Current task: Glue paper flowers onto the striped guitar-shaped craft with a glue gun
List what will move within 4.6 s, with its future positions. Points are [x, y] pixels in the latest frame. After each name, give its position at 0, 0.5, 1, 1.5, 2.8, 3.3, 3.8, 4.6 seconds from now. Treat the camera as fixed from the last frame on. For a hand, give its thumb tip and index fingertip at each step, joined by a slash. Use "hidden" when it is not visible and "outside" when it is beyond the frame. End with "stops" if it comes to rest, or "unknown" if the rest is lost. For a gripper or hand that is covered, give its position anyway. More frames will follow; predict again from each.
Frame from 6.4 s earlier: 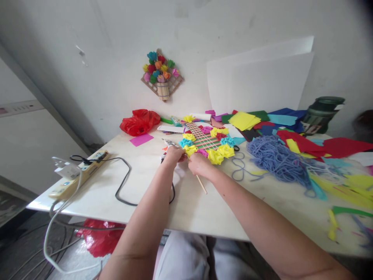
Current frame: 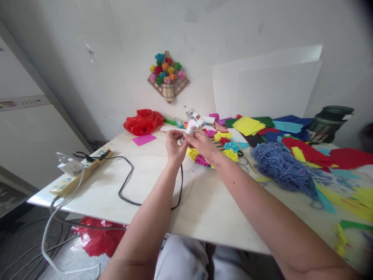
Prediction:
white hot glue gun: hidden [215, 122] [203, 122] [204, 130] [200, 137] [198, 139] [199, 138] [200, 136]
left hand: [188, 137]/[179, 134] [181, 143]/[179, 145] [187, 153]/[185, 156] stops

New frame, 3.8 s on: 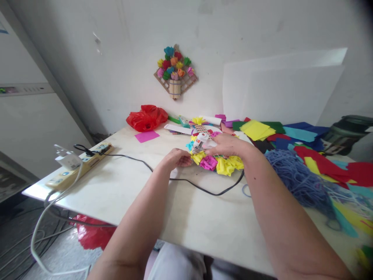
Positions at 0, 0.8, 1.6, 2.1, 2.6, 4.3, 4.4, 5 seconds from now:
white hot glue gun: [206, 140] [207, 138] [222, 123] [226, 117] [234, 112] [177, 146] [177, 145] [178, 142]
thin wooden stick: hidden hidden hidden hidden hidden [259, 171] [262, 169] [215, 142]
left hand: [191, 156]/[192, 158] [190, 156]/[192, 159] [191, 149]/[190, 157] [190, 145]/[187, 155] [186, 137]/[187, 147] [177, 149]/[171, 147] [177, 145]/[173, 144] [193, 152]/[194, 153]

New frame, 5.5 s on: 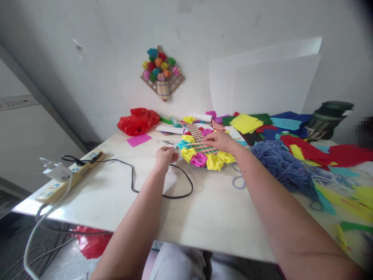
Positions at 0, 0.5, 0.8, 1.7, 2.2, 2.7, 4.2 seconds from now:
thin wooden stick: [198, 143] [196, 144] [198, 144] [197, 145] [197, 147] [195, 149] [192, 153]
left hand: [176, 151]/[175, 150] [179, 151]/[181, 148] [184, 158]/[186, 155] stops
right hand: [203, 143]/[203, 145] [203, 144]/[206, 148] [204, 144]/[209, 149] [203, 147]/[208, 151] [203, 154]/[205, 156] [201, 159]/[203, 161] [201, 161]/[200, 163]

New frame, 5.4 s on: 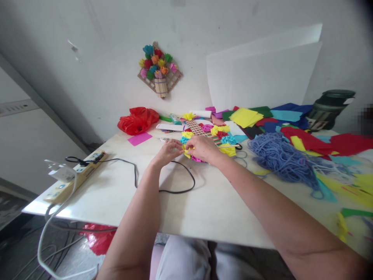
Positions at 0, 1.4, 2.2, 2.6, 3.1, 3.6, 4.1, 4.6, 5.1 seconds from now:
left hand: [184, 152]/[182, 152] [185, 150]/[184, 150] [186, 150]/[184, 151] [186, 149]/[184, 151] [186, 149]/[185, 150] [186, 149]/[185, 149] [186, 149]/[184, 151] [183, 145]/[183, 149] [182, 144]/[181, 147]

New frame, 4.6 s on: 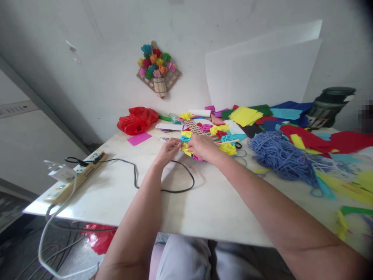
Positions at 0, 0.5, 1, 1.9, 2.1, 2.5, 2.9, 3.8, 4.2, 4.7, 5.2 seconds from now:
thin wooden stick: [221, 143] [222, 143] [222, 141] [225, 150] [226, 152] [226, 155] [226, 155] [225, 156] [226, 156] [226, 154] [226, 150]

